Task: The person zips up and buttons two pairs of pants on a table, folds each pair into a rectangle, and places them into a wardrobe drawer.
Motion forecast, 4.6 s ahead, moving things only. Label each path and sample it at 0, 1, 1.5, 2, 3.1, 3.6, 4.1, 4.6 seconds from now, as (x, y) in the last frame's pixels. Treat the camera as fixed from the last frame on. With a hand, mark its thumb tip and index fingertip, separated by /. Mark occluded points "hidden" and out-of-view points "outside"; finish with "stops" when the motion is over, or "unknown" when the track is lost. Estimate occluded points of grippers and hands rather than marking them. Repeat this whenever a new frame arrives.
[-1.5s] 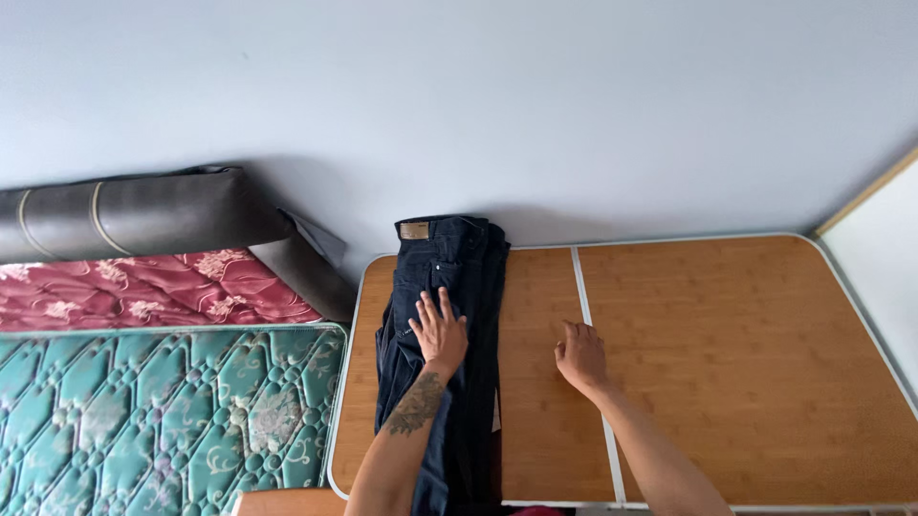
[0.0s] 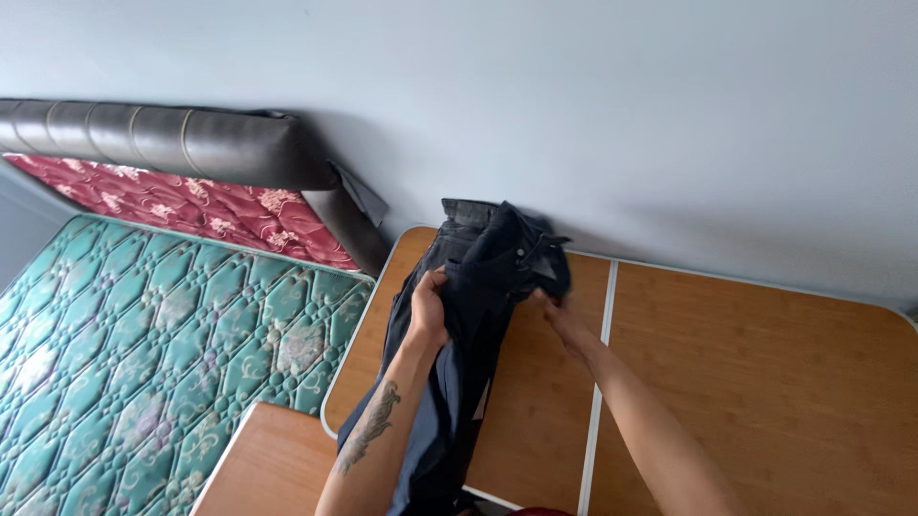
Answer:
dark navy jeans: (466, 344) outside outside outside outside outside (706, 440) (677, 440)
left hand: (441, 276)/(456, 268) (464, 430)/(477, 395) outside/(597, 502) outside outside/(568, 477) (575, 501)/(578, 448) (642, 312)/(612, 281) (667, 387)/(669, 380)
right hand: (536, 294)/(552, 286) outside/(848, 504) outside outside outside outside (832, 353)/(857, 345) (682, 366)/(701, 380)

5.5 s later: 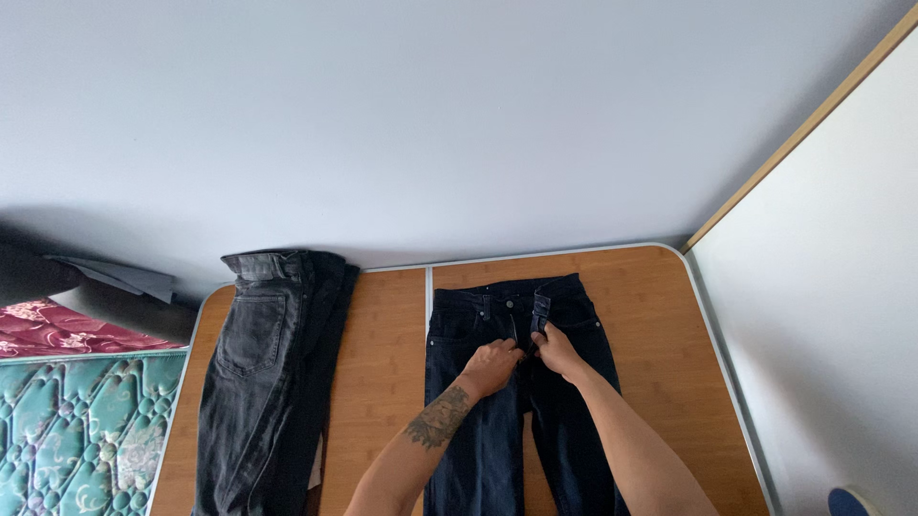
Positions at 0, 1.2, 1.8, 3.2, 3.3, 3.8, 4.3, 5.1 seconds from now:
left hand: (510, 365)/(516, 358) (518, 361)/(517, 357) (521, 356)/(520, 352) (519, 349)/(521, 348) (520, 350)/(521, 345) (523, 361)/(522, 347) (512, 354)/(513, 345) (512, 347)/(516, 334)
right hand: (532, 332)/(530, 338) (540, 332)/(534, 336) (538, 331)/(531, 336) (529, 357)/(527, 360) (530, 358)/(527, 359) (530, 355)/(527, 359) (516, 358)/(526, 355) (506, 347)/(528, 342)

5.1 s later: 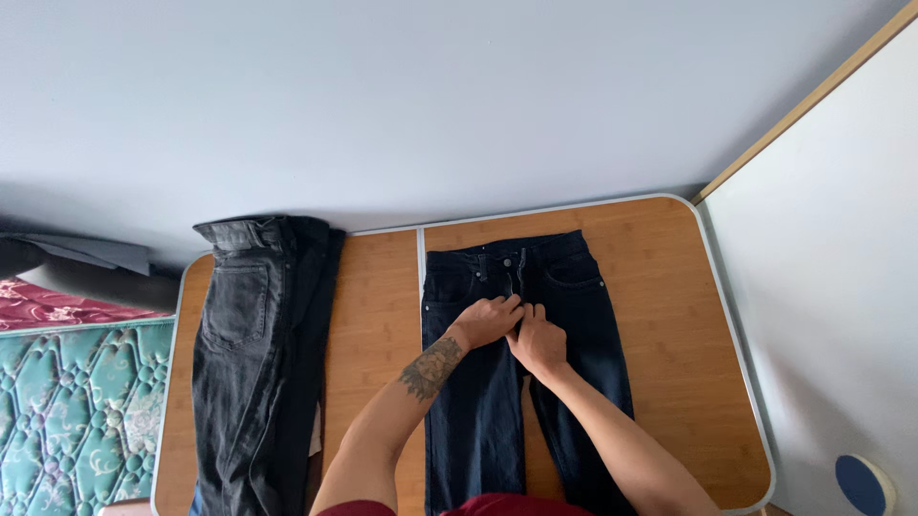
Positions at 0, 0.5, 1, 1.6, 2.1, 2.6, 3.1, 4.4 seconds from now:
left hand: (511, 324)/(515, 309) (511, 319)/(510, 312) (511, 318)/(510, 312) (524, 343)/(514, 332) (523, 347)/(519, 329) (524, 352)/(515, 330) (523, 356)/(519, 321) (507, 268)/(502, 265)
right hand: (504, 325)/(528, 318) (510, 325)/(531, 325) (504, 328)/(518, 331) (520, 310)/(524, 306) (517, 298)/(519, 292) (510, 310)/(511, 302) (513, 272)/(510, 259) (520, 264)/(520, 258)

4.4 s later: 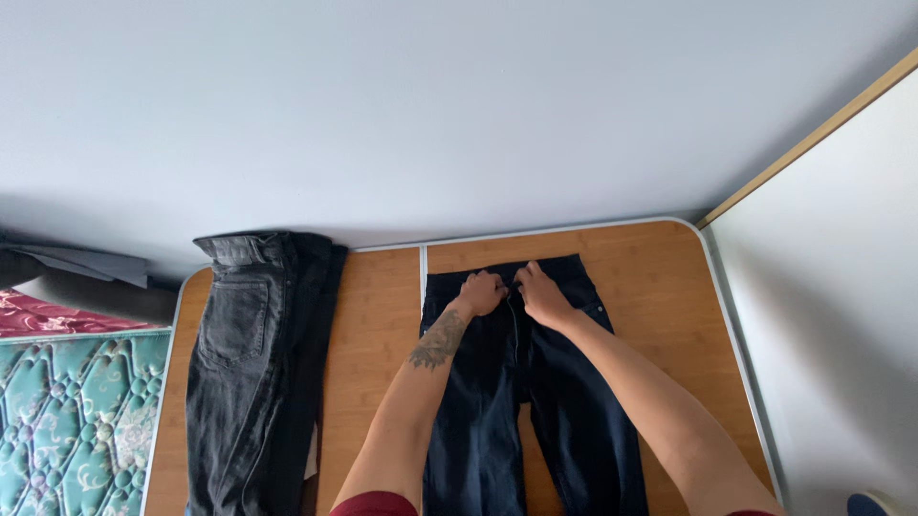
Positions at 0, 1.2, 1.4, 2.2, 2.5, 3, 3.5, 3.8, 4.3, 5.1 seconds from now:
dark navy jeans: (525, 397) (524, 397) (522, 395) (521, 396) (521, 398) (517, 401) (520, 406) (504, 443) outside outside
left hand: (506, 290)/(501, 287) (508, 298)/(498, 301) (508, 295)/(502, 291) (513, 288)/(501, 285) (510, 294)/(499, 286) (465, 288)/(446, 267) (431, 279)/(421, 274) (402, 287)/(388, 272) (282, 451)/(285, 420) outside
right hand: (520, 287)/(519, 280) (514, 293)/(514, 286) (512, 288)/(515, 285) (510, 277)/(514, 283) (505, 275)/(512, 279) (541, 271)/(551, 255) (567, 261)/(592, 253) (575, 273)/(600, 261) outside/(593, 443) outside

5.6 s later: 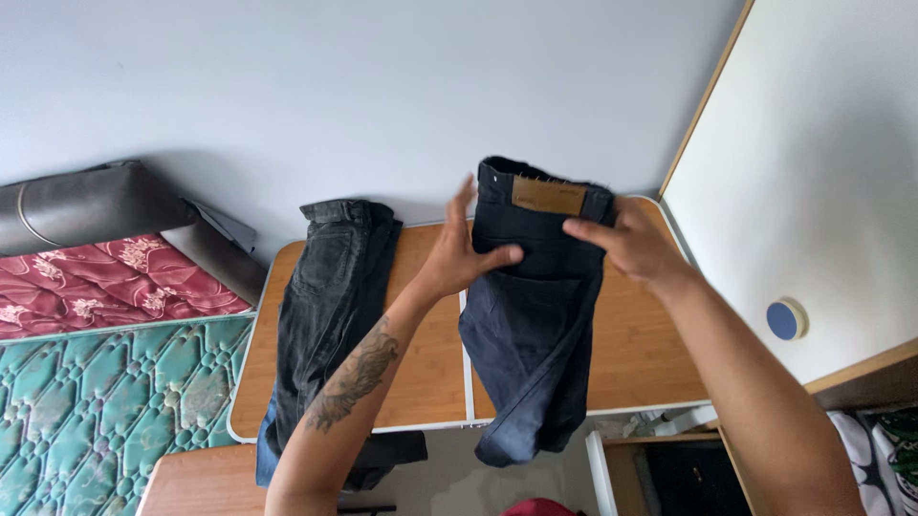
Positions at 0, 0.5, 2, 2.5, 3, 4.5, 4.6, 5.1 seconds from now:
dark navy jeans: (534, 315) (590, 298) (622, 229) (567, 268) (516, 277) (511, 273) stops
left hand: (518, 244)/(484, 193) (518, 313)/(515, 288) (466, 368)/(465, 366) (361, 318)/(350, 301) (332, 281)/(321, 262) (383, 262)/(363, 238) (396, 261)/(375, 238) (400, 269)/(386, 238)
right hand: (567, 224)/(562, 209) (664, 157)/(655, 141) (853, 10)/outside (782, 154)/(799, 137) (703, 236)/(721, 221) (594, 253)/(610, 231) (568, 247)/(580, 228) (548, 250)/(554, 233)

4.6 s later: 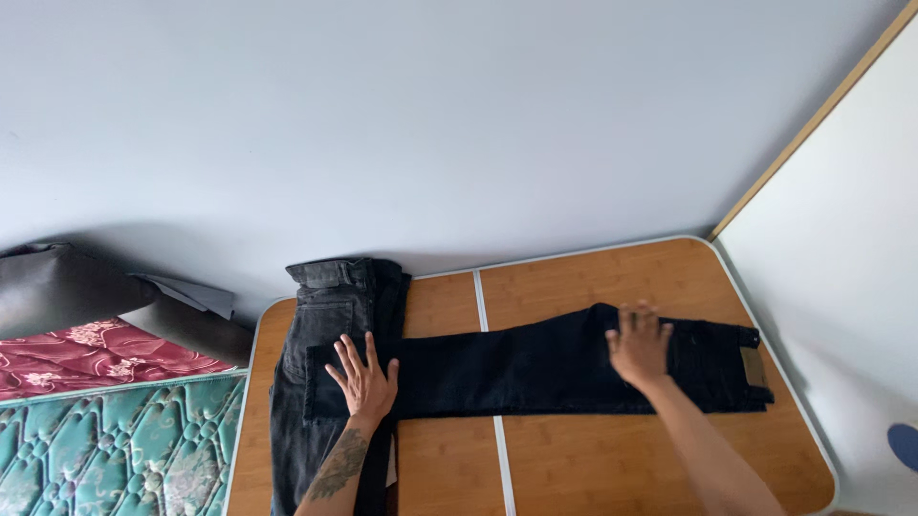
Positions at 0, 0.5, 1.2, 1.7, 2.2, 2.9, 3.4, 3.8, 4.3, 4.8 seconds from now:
dark navy jeans: (539, 367) (538, 369) (533, 368) (537, 368) (531, 367) (531, 368) (538, 362) (538, 362) (537, 369) (585, 362)
left hand: (394, 364)/(365, 336) (400, 374)/(379, 335) (569, 357)/(570, 337) (569, 357)/(571, 324) (575, 369)/(564, 329) (524, 331)/(527, 325) (502, 340)/(488, 315) (348, 374)/(315, 372) (335, 379)/(319, 379) (520, 300)/(512, 294)
right hand: (613, 335)/(628, 308) (587, 335)/(593, 310) (593, 325)/(586, 314) (589, 356)/(590, 331) (576, 372)/(585, 335) (576, 372)/(583, 332) (578, 371)/(584, 333) (578, 368)/(584, 331) (576, 373)/(582, 337) (586, 346)/(585, 336)

